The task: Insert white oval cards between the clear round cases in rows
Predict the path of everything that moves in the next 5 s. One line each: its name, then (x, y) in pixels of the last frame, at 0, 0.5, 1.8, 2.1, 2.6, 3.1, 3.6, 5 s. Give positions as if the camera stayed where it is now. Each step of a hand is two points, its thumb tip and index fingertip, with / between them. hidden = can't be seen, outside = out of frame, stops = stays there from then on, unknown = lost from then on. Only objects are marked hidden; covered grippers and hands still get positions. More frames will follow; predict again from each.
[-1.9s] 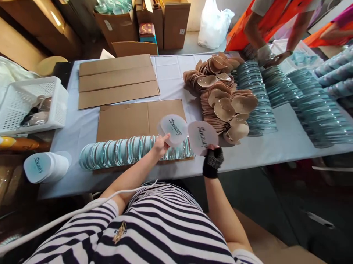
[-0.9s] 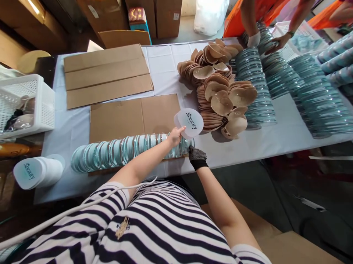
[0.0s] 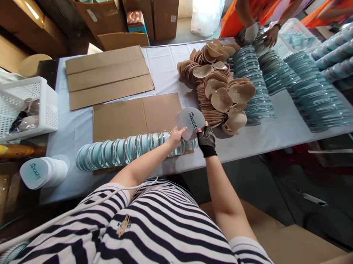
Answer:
handful of white oval cards: (190, 122) (173, 120) (175, 120) (174, 126) (162, 122) (163, 123) (163, 123) (157, 129)
white oval card: hidden hidden hidden hidden (176, 161) (170, 147) hidden hidden
left hand: (187, 126)/(187, 125) (172, 122)/(172, 121) (174, 123)/(174, 122) (173, 129)/(173, 128) (160, 125)/(160, 123) (161, 126)/(162, 124) (161, 126)/(162, 123) (158, 133)/(159, 131)
right hand: (201, 129)/(205, 122) (192, 166)/(192, 164) (180, 145)/(178, 150) (183, 132)/(187, 125) (180, 166)/(182, 162) (172, 153)/(175, 150) (173, 147)/(174, 148) (165, 134)/(170, 126)

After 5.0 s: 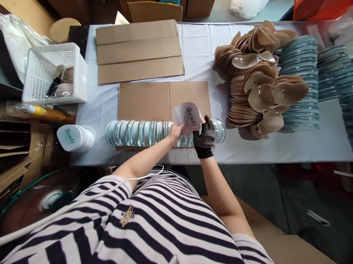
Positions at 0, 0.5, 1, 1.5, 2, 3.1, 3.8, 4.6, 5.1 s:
handful of white oval cards: (186, 117) (181, 110) (182, 112) (182, 111) (169, 111) (168, 112) (168, 113) (160, 111) (160, 112)
white oval card: (191, 118) (187, 145) hidden hidden hidden hidden hidden hidden hidden
white oval card: hidden hidden hidden hidden (193, 121) (175, 134) hidden hidden hidden
left hand: (187, 122)/(186, 120) (178, 113)/(178, 110) (179, 115)/(179, 111) (180, 115)/(180, 113) (167, 115)/(168, 112) (164, 115)/(166, 112) (166, 115)/(166, 113) (158, 113)/(159, 110) (157, 114)/(159, 111)
right hand: (195, 124)/(200, 116) (189, 155)/(191, 152) (185, 140)/(186, 140) (194, 128)/(194, 126) (192, 130)/(194, 128) (176, 138)/(177, 140) unknown

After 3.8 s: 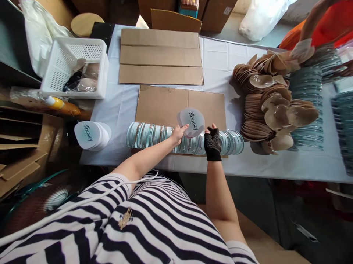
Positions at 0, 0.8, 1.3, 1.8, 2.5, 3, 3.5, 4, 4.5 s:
handful of white oval cards: (191, 122) (183, 119) (183, 120) (184, 122) (172, 125) (168, 115) (168, 117) (166, 117) (168, 119)
white oval card: hidden hidden hidden hidden (175, 127) (173, 150) (173, 141) hidden hidden
left hand: (189, 124)/(189, 122) (181, 121)/(182, 118) (180, 121)/(181, 119) (182, 124)/(182, 121) (173, 129)/(173, 129) (167, 115)/(167, 115) (167, 117)/(166, 118) (165, 118)/(164, 118) (165, 121)/(165, 120)

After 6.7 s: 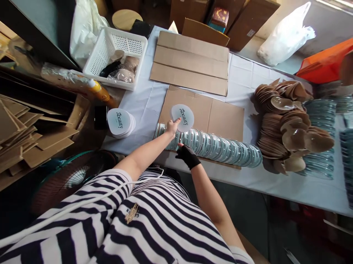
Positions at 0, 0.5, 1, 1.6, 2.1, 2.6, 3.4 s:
handful of white oval cards: (183, 117) (184, 124) (177, 125) (170, 118) (169, 117) (169, 117) (119, 117)
white oval card: hidden hidden (186, 124) (174, 141) hidden hidden hidden
left hand: (181, 117)/(179, 118) (184, 127)/(183, 127) (179, 125)/(178, 126) (170, 116)/(168, 114) (169, 115)/(168, 115) (169, 117)/(168, 116) (116, 115)/(98, 106)
right hand: (180, 144)/(178, 145) (185, 134)/(191, 126) (188, 135)/(190, 131) (175, 148)/(177, 146) (173, 146)/(173, 146) unknown

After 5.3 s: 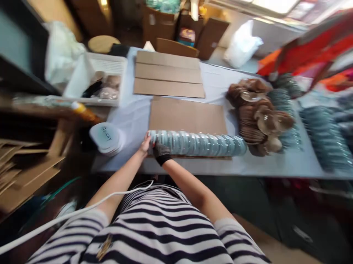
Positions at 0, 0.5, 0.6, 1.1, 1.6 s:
row of clear round cases: (196, 144) (196, 144) (196, 144) (196, 144) (209, 142)

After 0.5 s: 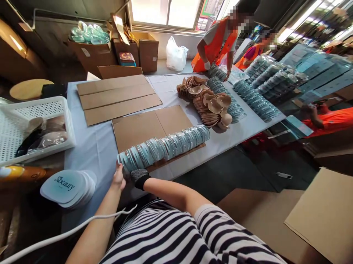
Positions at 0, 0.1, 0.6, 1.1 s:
row of clear round cases: (165, 148) (165, 148) (165, 148) (175, 141)

